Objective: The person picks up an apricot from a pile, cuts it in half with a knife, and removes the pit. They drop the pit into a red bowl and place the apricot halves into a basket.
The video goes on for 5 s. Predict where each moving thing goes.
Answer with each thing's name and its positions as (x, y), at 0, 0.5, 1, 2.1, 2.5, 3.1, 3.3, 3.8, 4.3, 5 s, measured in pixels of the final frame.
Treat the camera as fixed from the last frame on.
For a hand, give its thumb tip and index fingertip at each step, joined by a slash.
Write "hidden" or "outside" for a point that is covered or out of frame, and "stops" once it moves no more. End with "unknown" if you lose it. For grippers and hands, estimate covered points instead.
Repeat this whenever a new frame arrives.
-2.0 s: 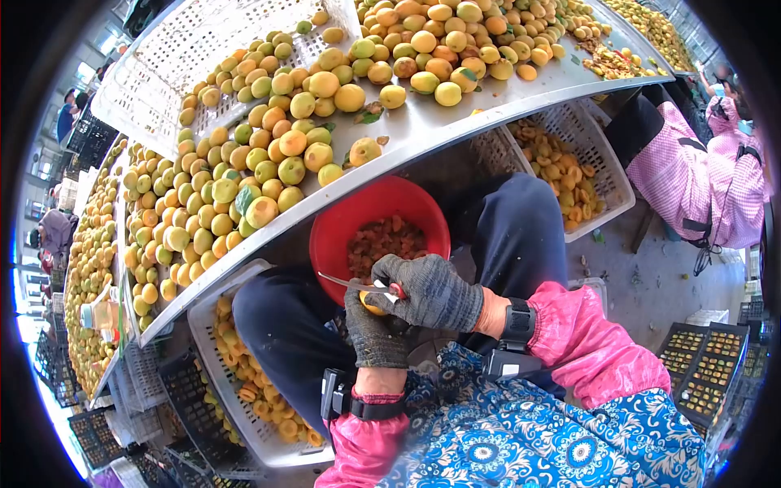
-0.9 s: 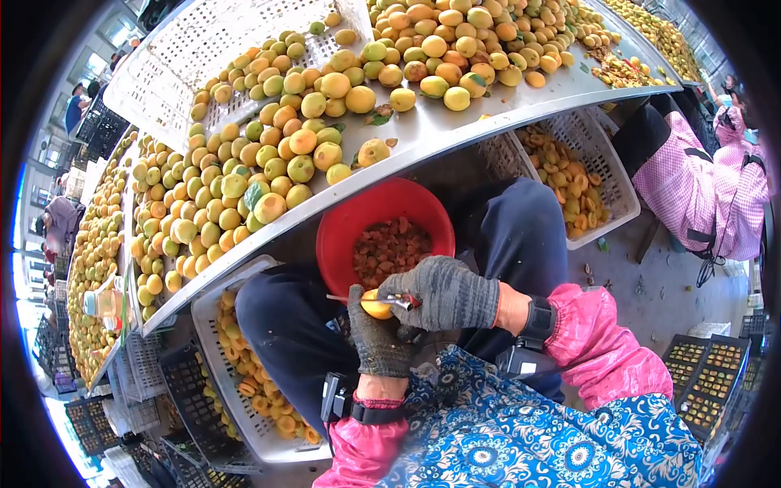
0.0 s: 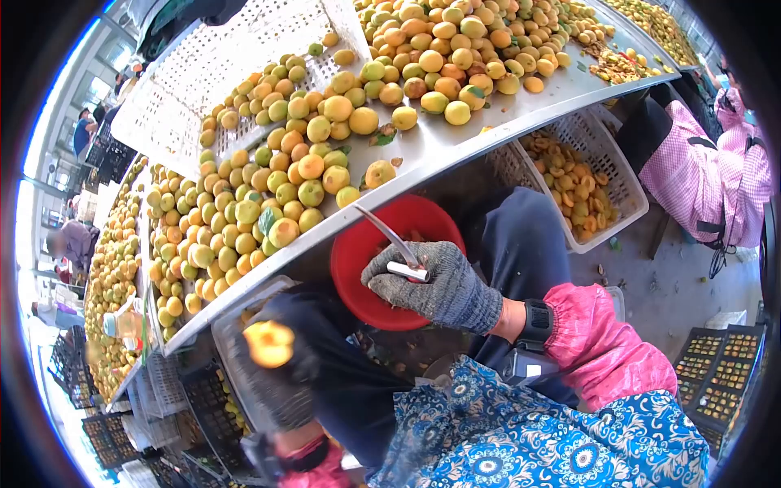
curved knife with red handle: (408, 257) (402, 237) (445, 187) (441, 242) (462, 277) (448, 272) (451, 285) (440, 292) (439, 288) (415, 352)
yellow apricot: (379, 174) (379, 174) (382, 171) (424, 241) (434, 279) (422, 263) (425, 274) (419, 288) (422, 296) (398, 327)
left hand: (229, 330)/(270, 321) (255, 243)/(258, 244) (389, 170)/(368, 170) (412, 254)/(413, 223) (449, 296)/(420, 252) (442, 286)/(422, 261) (445, 286)/(416, 260) (439, 294)/(417, 274) (436, 324)/(422, 287) (381, 316)/(402, 298)
right hand: (379, 289)/(376, 280) (402, 257)/(398, 246) (440, 205)/(445, 201) (446, 277)/(428, 250) (471, 299)/(465, 286) (448, 292)/(451, 272) (446, 304)/(446, 277) (444, 310)/(421, 255) (437, 310)/(414, 276) (420, 369)/(390, 326)

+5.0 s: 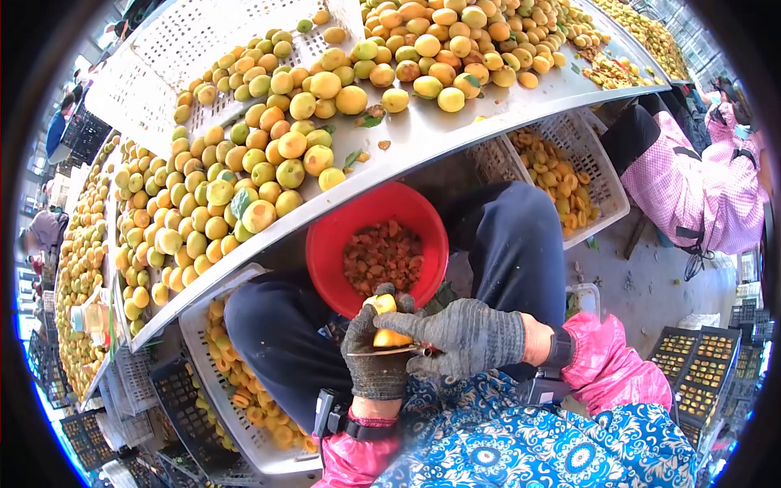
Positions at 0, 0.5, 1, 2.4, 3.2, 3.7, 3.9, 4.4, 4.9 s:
curved knife with red handle: (409, 350) (473, 211) (404, 226) (426, 185) (416, 228) (405, 220) (400, 230) (408, 219) (411, 175)
yellow apricot: (388, 322) (433, 336) (438, 339) (398, 291) (386, 268) (218, 307) (200, 345) hidden hidden
orange-yellow apricot: (292, 144) (292, 144) (292, 144) (292, 144) (292, 144) (292, 144) (292, 144) (293, 145) (317, 171)
left hand: (369, 310)/(391, 291) (449, 341)/(441, 310) (452, 335)/(451, 317) (416, 292)/(392, 258) (399, 276)/(383, 236) (248, 302)/(206, 278) (207, 348)/(176, 324) (296, 158)/(294, 121) (303, 154)/(328, 149)
right hand: (414, 368)/(381, 322) (452, 210)/(424, 206) (387, 238)/(380, 244) (413, 168)/(397, 193) (401, 258)/(395, 260) (399, 250)/(395, 239) (396, 258)/(404, 242) (412, 233)/(412, 222) (413, 192)/(405, 188)

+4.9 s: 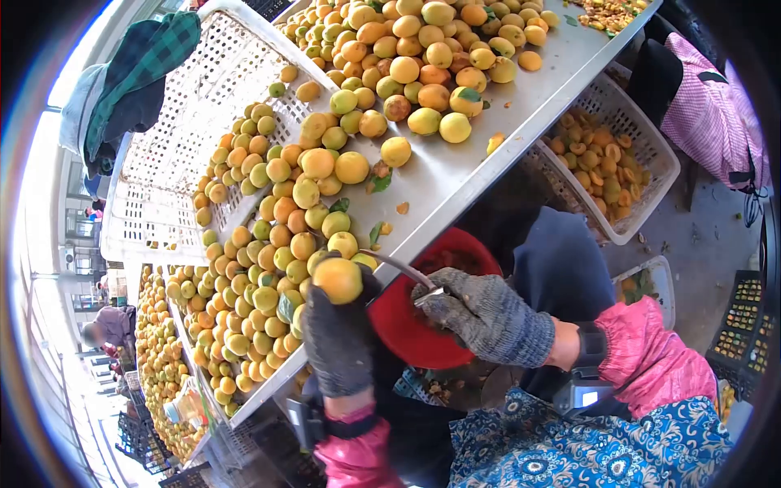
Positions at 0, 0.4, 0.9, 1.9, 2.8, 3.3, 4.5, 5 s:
curved knife with red handle: (423, 283) (434, 337) (460, 370) (455, 350) (455, 370) (451, 361) (283, 450) (379, 369)
orange-yellow apricot: (338, 281) (392, 343) (427, 388) (430, 350) (437, 370) (437, 369) (382, 459) (433, 418)
left hand: (313, 287)/(336, 264) (368, 369)/(395, 317) (446, 419)/(416, 352) (453, 355)/(425, 332) (451, 373)/(435, 350) (457, 387)/(441, 352) (364, 470)/(386, 432) (396, 411)/(427, 394)
right hand: (429, 307)/(423, 297) (441, 365)/(427, 331) (475, 393)/(461, 369) (464, 371)/(434, 312) (463, 382)/(429, 353) (459, 383)/(424, 352) (286, 461)/(289, 449) (369, 386)/(364, 380)

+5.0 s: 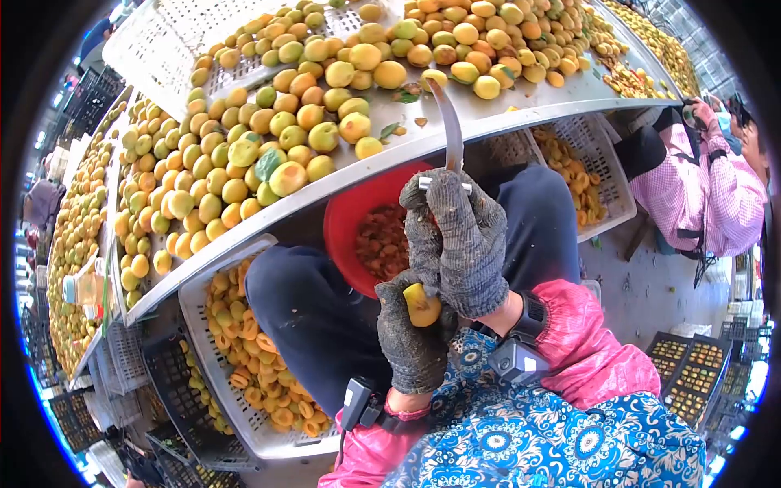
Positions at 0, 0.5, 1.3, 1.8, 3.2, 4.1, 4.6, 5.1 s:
curved knife with red handle: (454, 165) (438, 183) (402, 248) (442, 198) (431, 249) (439, 239) (430, 269) (457, 243)
orange-yellow apricot: (422, 305) (443, 299) (445, 326) (448, 317) (448, 341) (463, 339) (453, 350) (458, 340)
left hand: (381, 288)/(422, 274) (472, 293)/(432, 261) (470, 320)/(450, 286) (438, 293)/(446, 289) (424, 305)/(447, 300) (470, 327)/(457, 308) (427, 319)/(450, 312) (469, 332)/(451, 308)
right hand: (441, 176)/(409, 193) (428, 191)/(409, 196) (406, 260)/(399, 269) (443, 212)/(433, 231) (430, 270)/(417, 272) (427, 274)/(419, 250) (426, 280)/(421, 298) (450, 261)/(436, 251)

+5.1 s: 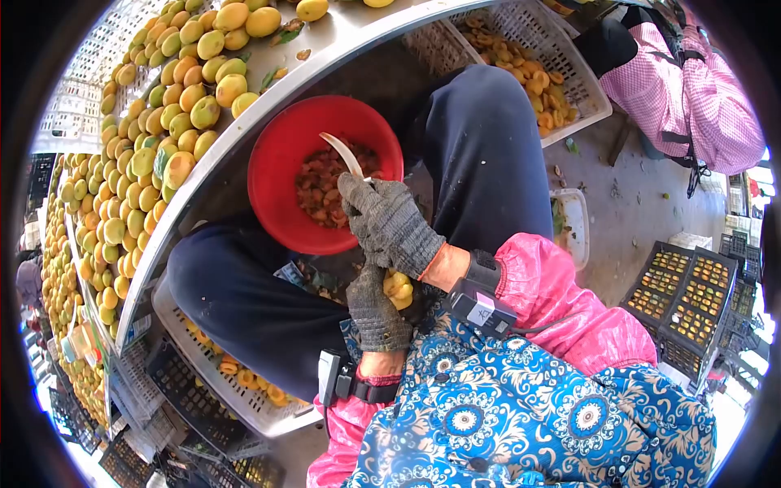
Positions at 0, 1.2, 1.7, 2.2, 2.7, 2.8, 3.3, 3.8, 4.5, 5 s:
curved knife with red handle: (360, 178) (309, 235) (383, 147) (387, 132) (322, 174) (318, 165) (360, 136) (341, 148) (349, 144) (348, 145)
orange-yellow apricot: (398, 289) (389, 304) (369, 265) (357, 277) (366, 277) (367, 276) (360, 270) (369, 269) (368, 256) (377, 279)
left hand: (409, 277)/(384, 252) (373, 296)/(383, 270) (338, 259)/(363, 241) (311, 269)/(350, 250) (378, 252)/(354, 232) (373, 251)/(349, 230) (336, 266)/(363, 248) (384, 258)/(355, 236) (357, 251)/(371, 231) (354, 254)/(370, 230)
right hand: (354, 202)/(338, 193) (309, 253)/(313, 256) (356, 168)/(356, 173) (372, 132)/(346, 165) (303, 202)/(296, 197) (300, 197)/(296, 200) (350, 140)/(336, 174) (327, 155)/(322, 185) (333, 152)/(323, 177) (337, 150)/(322, 174)

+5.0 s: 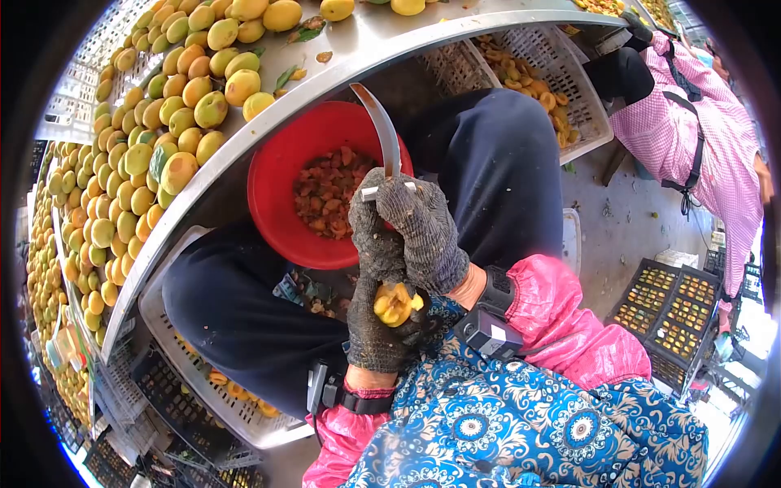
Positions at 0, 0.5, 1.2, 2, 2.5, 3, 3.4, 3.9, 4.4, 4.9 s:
curved knife with red handle: (392, 172) (373, 207) (356, 205) (400, 115) (336, 155) (363, 160) (381, 159) (419, 99) (435, 83) (395, 129)
orange-yellow apricot: (394, 304) (394, 310) (395, 308) (346, 201) (298, 180) (263, 216) hidden hidden hidden hidden
yellow apricot: (282, 15) (282, 15) (282, 15) (282, 15) (282, 15) (282, 15) (282, 15) (282, 15) (285, 11) (307, 120)
left hand: (372, 278)/(387, 252) (380, 279)/(402, 271) (414, 294)/(407, 271) (308, 176)/(313, 178) (281, 183)/(297, 169) (213, 228)/(242, 189) (139, 364)/(137, 343) (231, 28)/outside (286, 18)/outside (286, 121)/(314, 98)
right hand: (382, 178)/(358, 199) (361, 223)/(352, 247) (352, 213)/(341, 231) (392, 107)/(374, 132) (311, 171)/(321, 169) (331, 179)/(347, 175) (375, 181)/(366, 194) (424, 116)/(400, 131) (439, 93)/(415, 108) (395, 155)/(381, 147)

